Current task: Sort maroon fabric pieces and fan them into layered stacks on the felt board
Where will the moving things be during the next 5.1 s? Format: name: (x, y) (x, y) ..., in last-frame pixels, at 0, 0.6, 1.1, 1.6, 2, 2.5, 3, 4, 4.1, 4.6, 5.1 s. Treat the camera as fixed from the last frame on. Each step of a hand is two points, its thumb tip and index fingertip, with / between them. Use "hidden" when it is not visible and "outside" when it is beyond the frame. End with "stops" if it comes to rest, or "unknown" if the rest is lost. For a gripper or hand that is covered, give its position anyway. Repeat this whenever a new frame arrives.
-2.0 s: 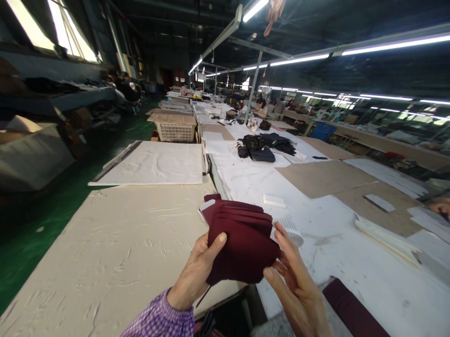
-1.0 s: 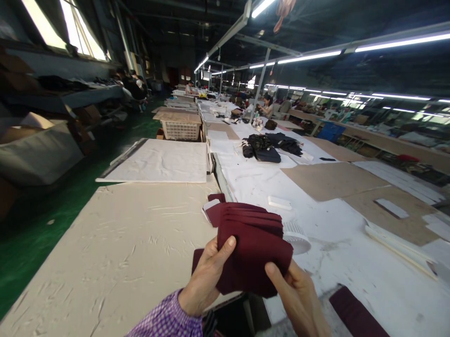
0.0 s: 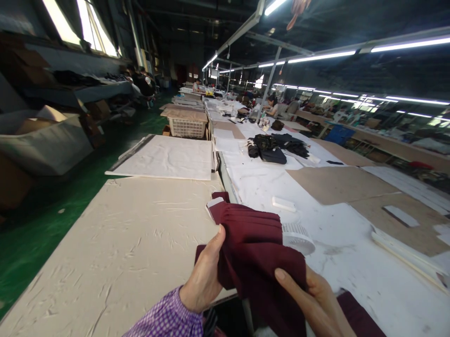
stack of maroon fabric pieces: (259, 262) (254, 256) (256, 259) (254, 260) (252, 261) (250, 263) (251, 261) (246, 258) (247, 258) (244, 255) (244, 254)
left hand: (223, 223)/(242, 224) (227, 230)/(244, 226) (222, 231)/(253, 232) (244, 251)/(248, 240) (243, 247)/(247, 238) (242, 252)/(247, 240) (245, 257)/(249, 244) (240, 248)/(245, 240) (240, 248)/(246, 240) (236, 249)/(244, 240) (235, 248)/(243, 244)
right hand: (282, 266)/(271, 259) (271, 259)/(270, 261) (269, 257)/(263, 244) (266, 256)/(262, 244) (265, 261)/(260, 246) (273, 252)/(271, 243) (271, 245)/(269, 248) (272, 248)/(273, 231) (271, 248)/(270, 233) (267, 249)/(264, 240) (265, 251)/(267, 255)

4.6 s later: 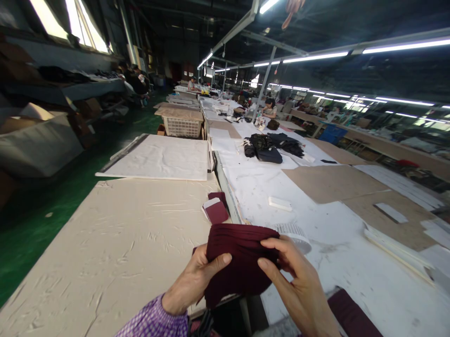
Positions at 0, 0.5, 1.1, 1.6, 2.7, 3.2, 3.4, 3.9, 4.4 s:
stack of maroon fabric pieces: (240, 262) (240, 260) (238, 256) (237, 259) (236, 262) (234, 266) stops
left hand: (232, 256)/(240, 246) (231, 255)/(239, 249) (227, 252)/(236, 249) (226, 256)/(236, 250) (227, 258)/(237, 252) (226, 260)/(236, 255) (225, 262)/(236, 257) (223, 258)/(232, 253) (223, 255)/(229, 249)
right hand: (264, 256)/(261, 246) (262, 258)/(264, 261) (263, 257)/(257, 247) (260, 263)/(255, 252) (259, 267)/(255, 256) (258, 272)/(252, 267) (259, 273)/(252, 266) (248, 288)/(244, 263) (253, 291)/(250, 281)

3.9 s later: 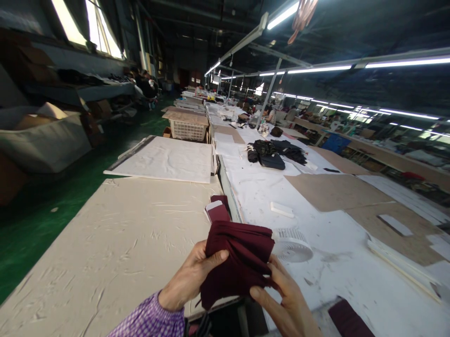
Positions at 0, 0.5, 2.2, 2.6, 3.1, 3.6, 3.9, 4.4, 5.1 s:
stack of maroon fabric pieces: (237, 261) (237, 262) (253, 272) (255, 272) (252, 269) (249, 267) (247, 266) (242, 270) (244, 259)
left hand: (231, 253)/(238, 249) (231, 250)/(235, 245) (230, 238)/(249, 244) (222, 236)/(249, 240) (243, 253)/(247, 245) (240, 253)/(245, 245) (240, 254)/(245, 245) (238, 258)/(245, 253) (236, 250)/(240, 241)
right hand: (253, 282)/(248, 259) (257, 286)/(254, 277) (264, 276)/(261, 282) (266, 256)/(262, 254) (266, 253)/(267, 241) (270, 253)/(276, 234) (272, 256)/(276, 240) (263, 268)/(268, 247) (260, 259)/(255, 250)

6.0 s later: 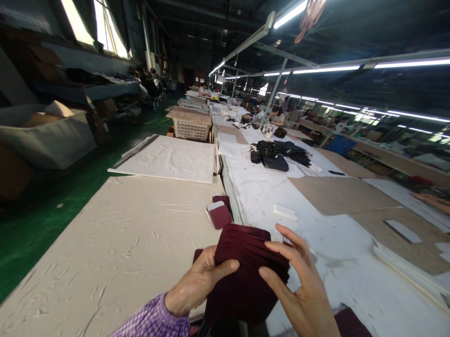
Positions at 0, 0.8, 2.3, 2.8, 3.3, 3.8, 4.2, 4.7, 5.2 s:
stack of maroon fabric pieces: (246, 272) (243, 278) (232, 258) (241, 267) (244, 270) (245, 271) (242, 278) (241, 271) (243, 274)
left hand: (241, 263)/(249, 256) (238, 271)/(248, 265) (225, 242)/(228, 239) (238, 256)/(240, 252) (231, 247)/(241, 248) (241, 261)/(245, 248) (237, 270)/(245, 260) (236, 258)/(241, 251) (240, 272)/(244, 253)
right hand: (266, 264)/(268, 246) (271, 267)/(265, 263) (252, 292)/(245, 264) (262, 268)/(260, 260) (262, 262)/(258, 257) (261, 259)/(258, 250) (262, 264)/(270, 239) (259, 265)/(253, 250) (260, 265)/(258, 249)

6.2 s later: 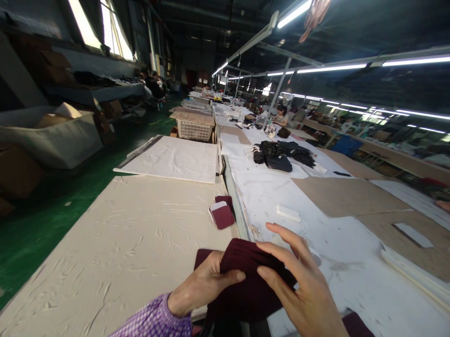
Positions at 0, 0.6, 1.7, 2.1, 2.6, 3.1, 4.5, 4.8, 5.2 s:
stack of maroon fabric pieces: (248, 281) (248, 280) (253, 264) (253, 268) (253, 267) (249, 266) (247, 266) (245, 268) (242, 266)
left hand: (249, 273)/(259, 264) (247, 277)/(257, 274) (247, 263)/(252, 245) (222, 231)/(242, 226) (222, 230)/(240, 224) (237, 269)/(247, 245) (241, 254)/(247, 240) (240, 259)/(247, 244) (236, 258)/(243, 242)
right hand: (265, 263)/(260, 246) (257, 259)/(253, 254) (267, 258)/(265, 254) (267, 258)/(265, 256) (268, 262)/(264, 249) (266, 258)/(263, 246) (265, 252)/(270, 237) (273, 251)/(279, 230) (273, 249)/(270, 246)

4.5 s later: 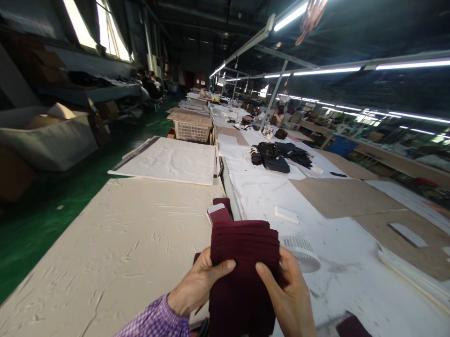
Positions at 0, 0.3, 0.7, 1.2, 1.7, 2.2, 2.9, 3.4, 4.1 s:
stack of maroon fabric pieces: (244, 275) (243, 278) (239, 275) (239, 272) (240, 280) (238, 283) (237, 294) (236, 298) (240, 285)
left hand: (239, 262)/(244, 247) (237, 268)/(244, 251) (233, 267)/(241, 249) (232, 267)/(239, 248) (232, 271)/(241, 252) (230, 274)/(241, 254) (234, 285)/(247, 272) (233, 288)/(246, 273) (231, 271)/(238, 250)
right hand: (263, 259)/(268, 243) (271, 259)/(277, 236) (272, 257)/(268, 252) (268, 249)/(267, 254) (267, 251)/(268, 238) (264, 262)/(264, 243) (263, 269)/(260, 256) (259, 275)/(257, 260) (264, 284)/(253, 279)

